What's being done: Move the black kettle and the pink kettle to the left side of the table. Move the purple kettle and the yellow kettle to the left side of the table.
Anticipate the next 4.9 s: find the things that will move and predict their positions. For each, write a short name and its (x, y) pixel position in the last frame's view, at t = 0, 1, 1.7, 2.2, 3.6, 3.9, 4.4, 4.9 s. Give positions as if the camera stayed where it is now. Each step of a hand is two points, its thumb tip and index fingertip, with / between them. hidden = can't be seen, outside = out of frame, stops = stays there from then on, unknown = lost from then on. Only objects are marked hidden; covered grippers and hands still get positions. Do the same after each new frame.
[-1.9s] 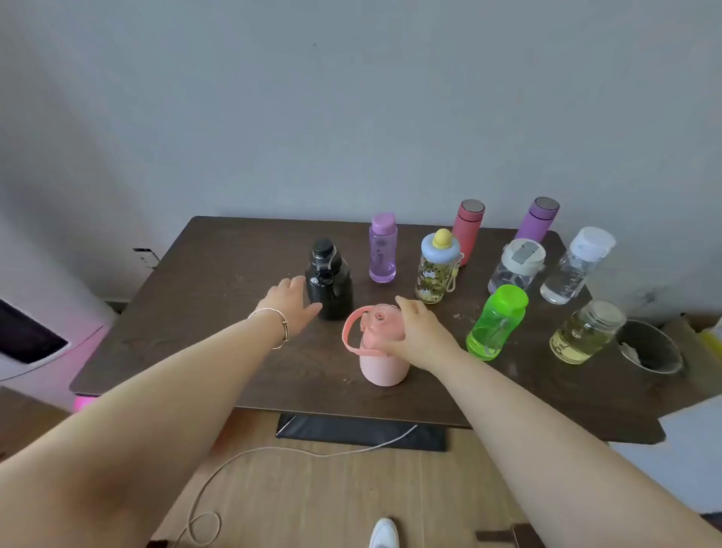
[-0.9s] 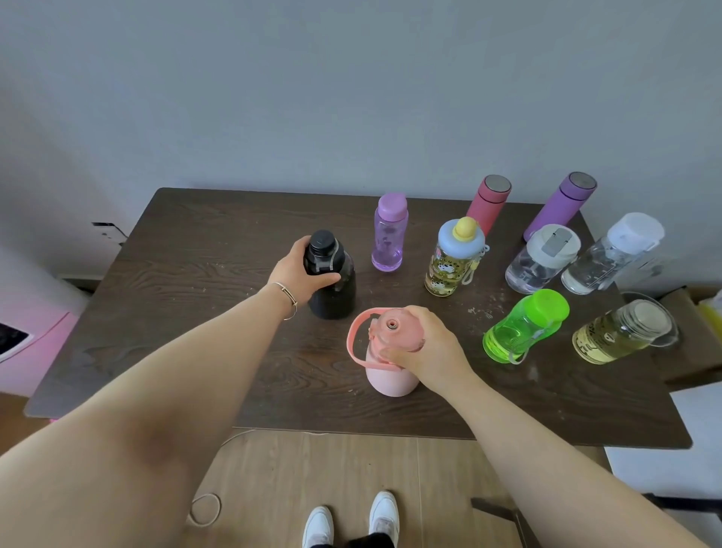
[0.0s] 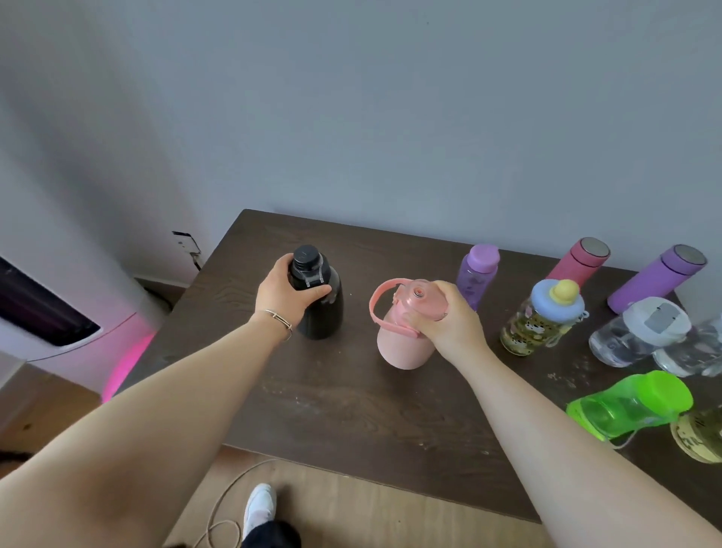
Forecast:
black kettle: (317, 295) (254, 211) (261, 206) stops
pink kettle with handle: (408, 324) (311, 217) stops
left hand: (329, 287)/(299, 255) (258, 203)/(244, 181) (264, 197)/(250, 176) (264, 199)/(249, 178) (407, 288)/(410, 235) (457, 293)/(458, 235) (482, 287)/(480, 236) (485, 285)/(485, 243)
right hand: (403, 313)/(423, 285) (296, 198)/(320, 187) (295, 201)/(317, 186) (297, 202)/(323, 183) (491, 320)/(524, 284) (549, 320)/(593, 285) (530, 319)/(574, 287) (531, 310)/(574, 286)

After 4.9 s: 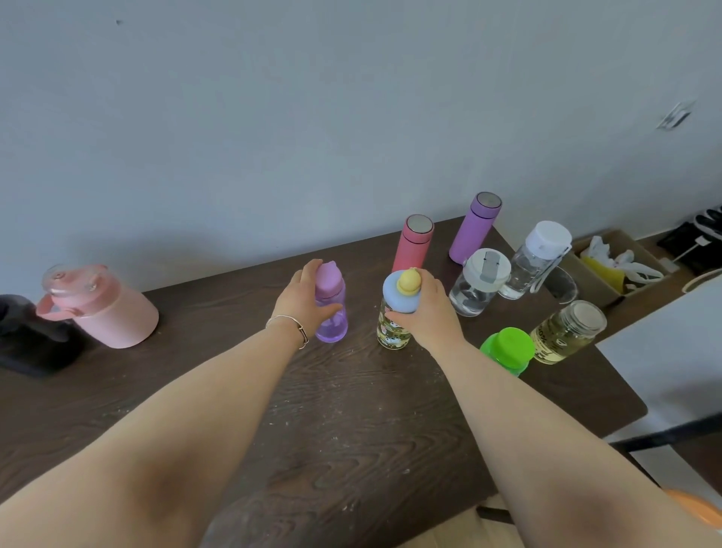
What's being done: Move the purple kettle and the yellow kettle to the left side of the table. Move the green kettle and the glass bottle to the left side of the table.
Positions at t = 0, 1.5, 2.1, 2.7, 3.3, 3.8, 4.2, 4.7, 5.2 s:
translucent purple kettle: (331, 303) outside outside (19, 391) (16, 394) (5, 394) stops
yellow patterned kettle with blue lid: (399, 308) (113, 377) (97, 368) stops
left hand: (337, 307)/(319, 262) outside outside outside outside (6, 419)/outside (174, 401)/(170, 336) (418, 410)/(415, 347) (506, 387)/(498, 322)
right hand: (388, 315)/(413, 273) (38, 413)/(77, 345) (30, 391)/(70, 333) (37, 395)/(66, 333) (62, 402)/(80, 323) (112, 391)/(134, 334) (272, 385)/(291, 335) (514, 408)/(533, 357) (586, 393)/(619, 352)

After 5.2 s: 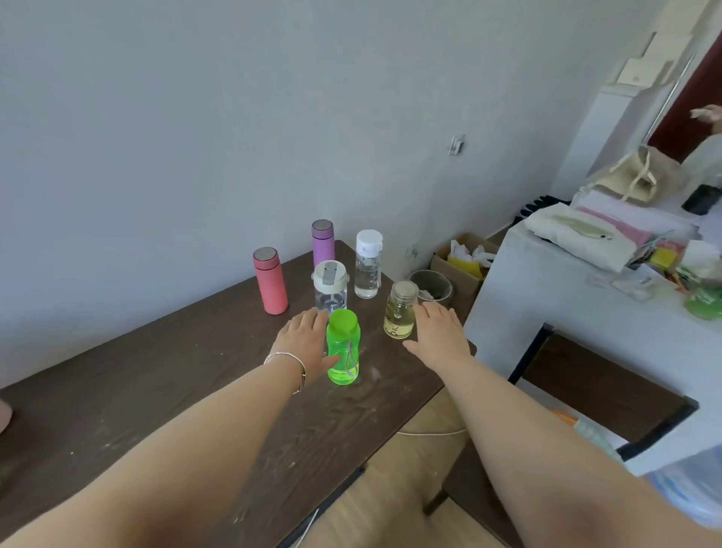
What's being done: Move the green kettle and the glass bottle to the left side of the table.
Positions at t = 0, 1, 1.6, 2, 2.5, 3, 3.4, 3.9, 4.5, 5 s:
green kettle: (343, 347) (341, 349) (320, 360) (253, 401) outside outside outside outside outside outside
glass bottle of yellowish liquid: (400, 310) (401, 308) (395, 308) (353, 336) (200, 440) outside outside outside stops
left hand: (340, 354)/(324, 307) (365, 344)/(339, 322) (343, 354)/(311, 342) (277, 396)/(234, 386) outside outside outside outside outside outside
right hand: (401, 340)/(414, 304) (391, 322)/(408, 294) (384, 319)/(401, 294) (342, 350)/(360, 320) (174, 470)/(213, 415) outside/(7, 511) outside outside outside outside

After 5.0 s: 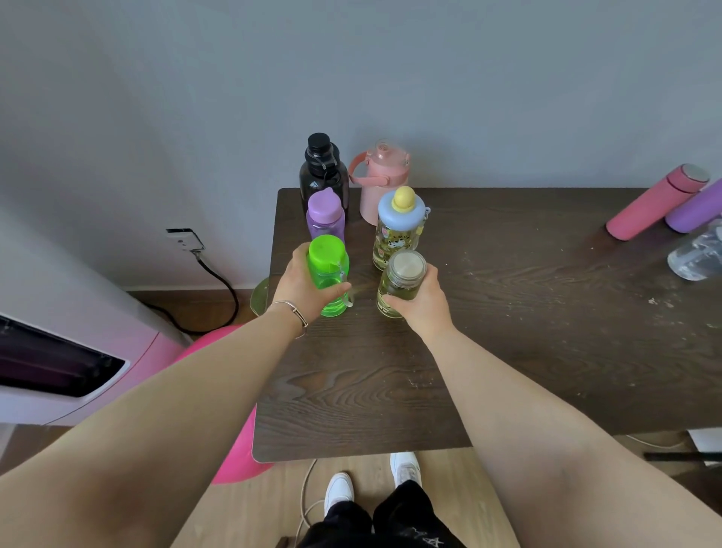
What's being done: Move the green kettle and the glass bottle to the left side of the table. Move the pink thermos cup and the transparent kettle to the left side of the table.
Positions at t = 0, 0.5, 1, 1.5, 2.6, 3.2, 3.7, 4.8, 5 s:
pink thermos cup: (654, 203) (654, 203) (654, 203) (654, 203) (657, 202) (650, 206) (643, 214) (571, 359) (529, 366)
short transparent kettle with grey-tab lid: (696, 255) (696, 255) (696, 255) (696, 255) (705, 249) (710, 245) outside (687, 344) (635, 347)
left hand: (348, 287)/(314, 248) (368, 281)/(358, 220) (508, 328)/(519, 273) (655, 334)/(667, 281) (672, 222)/(646, 189) (670, 218)/(643, 202) (666, 229)/(638, 208) (603, 381)/(564, 360) (558, 389)/(523, 368)
right hand: (382, 298)/(415, 267) (428, 300)/(455, 252) (592, 332)/(619, 287) outside outside outside outside (721, 373)/outside (660, 375)/(717, 319)

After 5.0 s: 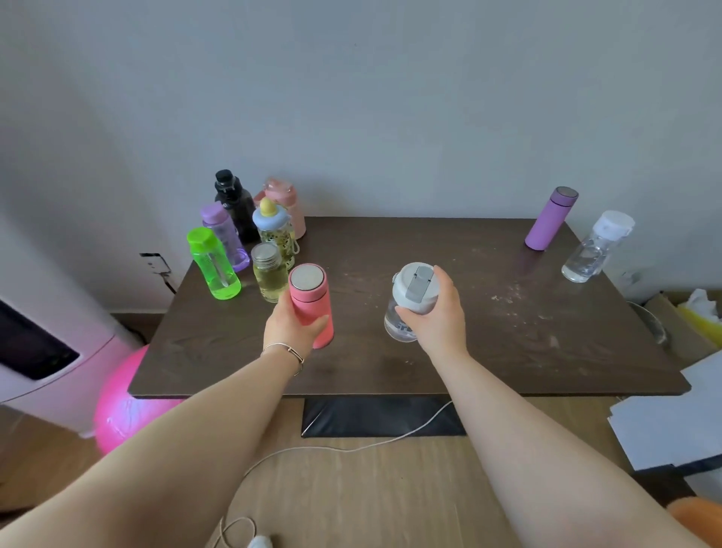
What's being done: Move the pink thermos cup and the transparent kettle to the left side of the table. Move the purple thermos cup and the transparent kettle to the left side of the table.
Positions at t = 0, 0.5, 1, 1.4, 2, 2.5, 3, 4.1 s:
pink thermos cup: (311, 304) (213, 298) (197, 303) (201, 302) (205, 301) stops
short transparent kettle with grey-tab lid: (411, 302) (296, 296) (264, 298) stops
left hand: (325, 317)/(302, 301) (220, 311)/(199, 296) (199, 314)/(181, 299) (202, 313)/(183, 299) (204, 311)/(188, 295) (188, 332)/(179, 305) (225, 373)/(219, 330) (456, 293)/(459, 260)
right hand: (399, 308)/(435, 268) (281, 304)/(320, 263) (246, 306)/(284, 268) (243, 311)/(277, 274) (245, 313)/(277, 272) (270, 326)/(287, 283) (312, 351)/(330, 312) (527, 311)/(552, 285)

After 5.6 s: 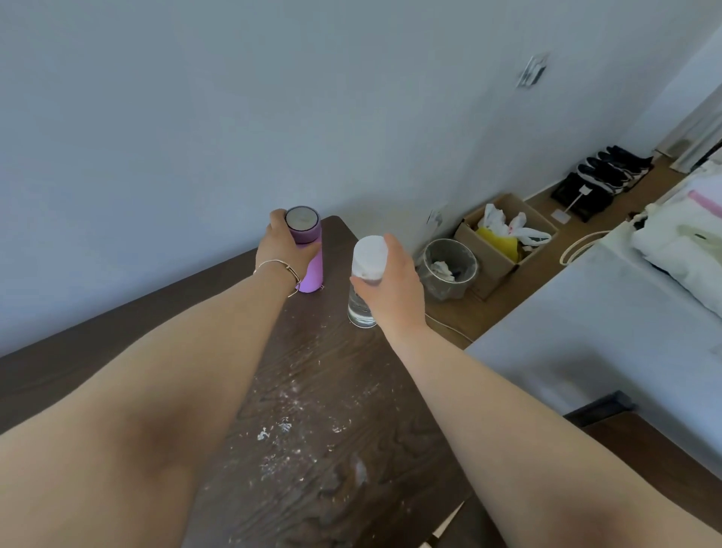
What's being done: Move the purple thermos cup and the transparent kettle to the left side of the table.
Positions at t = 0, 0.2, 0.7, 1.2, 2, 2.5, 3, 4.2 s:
purple thermos cup: (306, 249) (303, 251) (229, 338) (103, 501) outside hidden hidden outside
tall transparent kettle with white cap: (367, 281) (365, 283) (334, 332) (276, 460) outside outside outside outside
left hand: (319, 240)/(289, 220) (313, 246)/(285, 221) (232, 343)/(199, 309) (79, 546)/(32, 486) outside unknown
right hand: (353, 278)/(386, 237) (350, 282)/(384, 239) (302, 347)/(349, 293) outside/(277, 450) outside unknown

